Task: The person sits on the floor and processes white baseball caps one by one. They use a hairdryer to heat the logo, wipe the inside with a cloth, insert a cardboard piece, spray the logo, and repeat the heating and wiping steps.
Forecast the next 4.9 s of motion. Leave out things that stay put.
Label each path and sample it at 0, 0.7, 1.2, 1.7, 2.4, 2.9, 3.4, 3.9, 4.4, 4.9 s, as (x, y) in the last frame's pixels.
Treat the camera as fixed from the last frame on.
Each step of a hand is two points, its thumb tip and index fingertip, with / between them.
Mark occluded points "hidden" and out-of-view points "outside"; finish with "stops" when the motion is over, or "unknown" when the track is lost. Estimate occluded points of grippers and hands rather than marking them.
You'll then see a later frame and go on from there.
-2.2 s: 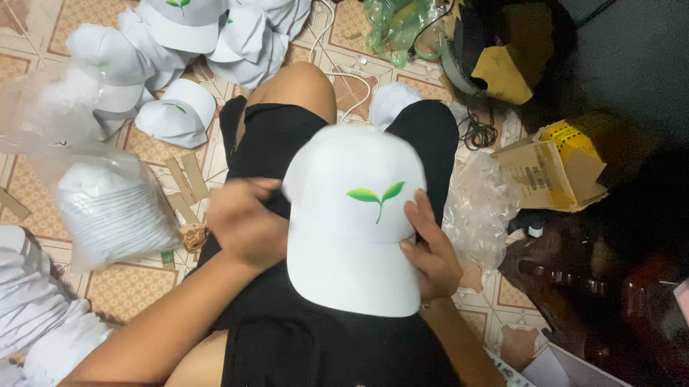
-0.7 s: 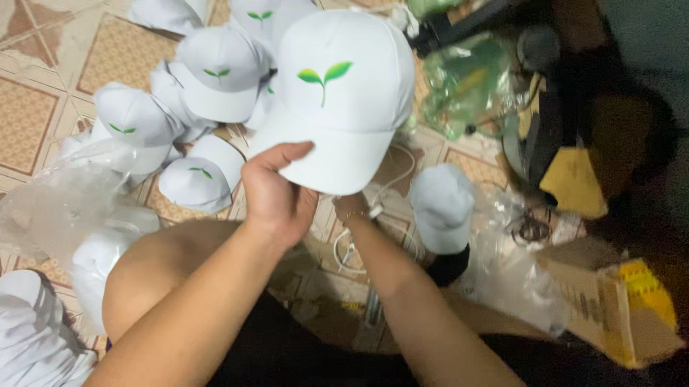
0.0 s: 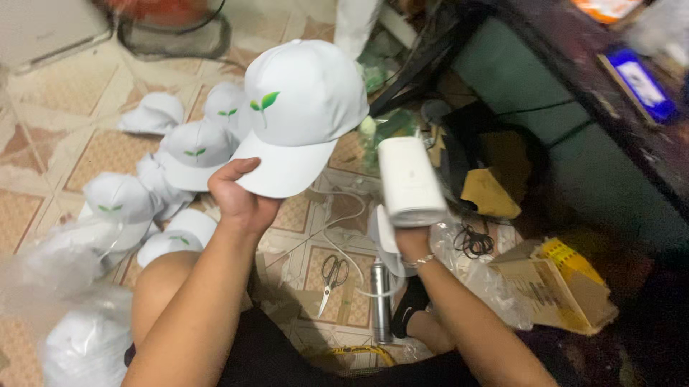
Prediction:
white baseball cap with green sprout logo: (298, 113) (334, 143) (338, 149) (338, 156) (332, 152) (341, 155) (341, 161) (335, 166) (335, 160) (358, 169)
white handheld steamer (hairdryer-like): (409, 193) (481, 217) (460, 199) (450, 211) (423, 217) (412, 232) (410, 230) (414, 215) (442, 193) (463, 184)
left hand: (249, 160)/(272, 131) (271, 170)/(299, 146) (279, 175)/(308, 158) (281, 177)/(308, 162) (277, 179)/(306, 159) (283, 180)/(313, 161) (299, 184)/(319, 172) (314, 197)/(321, 180) (314, 196)/(320, 178) (336, 214)/(345, 192)
right hand: (390, 211)/(394, 205) (456, 222)/(448, 220) (434, 213)/(430, 220) (439, 213)/(434, 220) (403, 233)/(402, 246) (405, 234)/(401, 244) (403, 228)/(404, 240) (392, 225)/(395, 232) (408, 213)/(409, 221) (391, 194)/(431, 176)

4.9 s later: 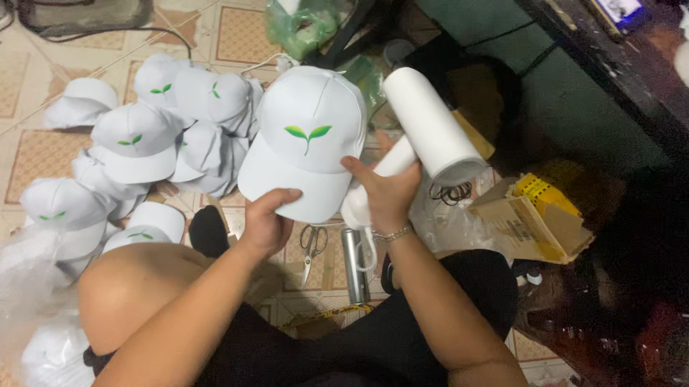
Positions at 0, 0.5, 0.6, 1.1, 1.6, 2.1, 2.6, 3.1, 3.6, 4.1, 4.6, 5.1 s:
white baseball cap with green sprout logo: (306, 143) (310, 144) (311, 145) (301, 144) (313, 143) (305, 136) (323, 135) (312, 136) (285, 122) (289, 121) (290, 130) (292, 132)
white handheld steamer (hairdryer-like): (420, 140) (404, 150) (405, 151) (430, 163) (419, 148) (472, 148) (445, 156) (417, 156) (382, 172) (411, 153) (385, 180) (395, 170)
left hand: (292, 194)/(299, 169) (305, 203)/(309, 179) (305, 204)/(309, 181) (297, 196)/(298, 170) (307, 209)/(314, 184) (250, 173)/(280, 143) (222, 156)/(279, 129) (288, 173)/(305, 150) (302, 177)/(301, 168) (304, 182)/(307, 169) (309, 188)/(314, 173) (309, 190)/(315, 176)
right hand: (344, 164)/(386, 137) (344, 160)/(371, 140) (348, 159)/(374, 141) (364, 163)/(391, 144) (349, 159)/(383, 151) (417, 143)/(434, 127) (379, 164)/(403, 151) (375, 157)/(385, 164) (364, 178)/(374, 165) (384, 183)/(388, 181) (382, 181)/(391, 165) (379, 184)/(393, 165)

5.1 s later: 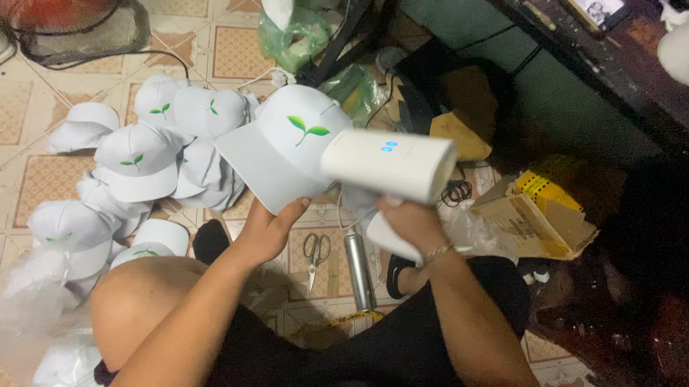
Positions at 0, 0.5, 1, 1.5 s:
white baseball cap with green sprout logo: (285, 145) (299, 148) (308, 151) (319, 162)
white handheld steamer (hairdryer-like): (389, 177) (426, 153) (416, 166) (400, 165)
left hand: (304, 201)/(310, 187) (303, 211)/(307, 199) (296, 212)/(299, 186) (287, 219)/(309, 186)
right hand: (374, 192)/(386, 172) (396, 190)/(402, 182) (403, 191)/(413, 181) (393, 192)/(397, 171)

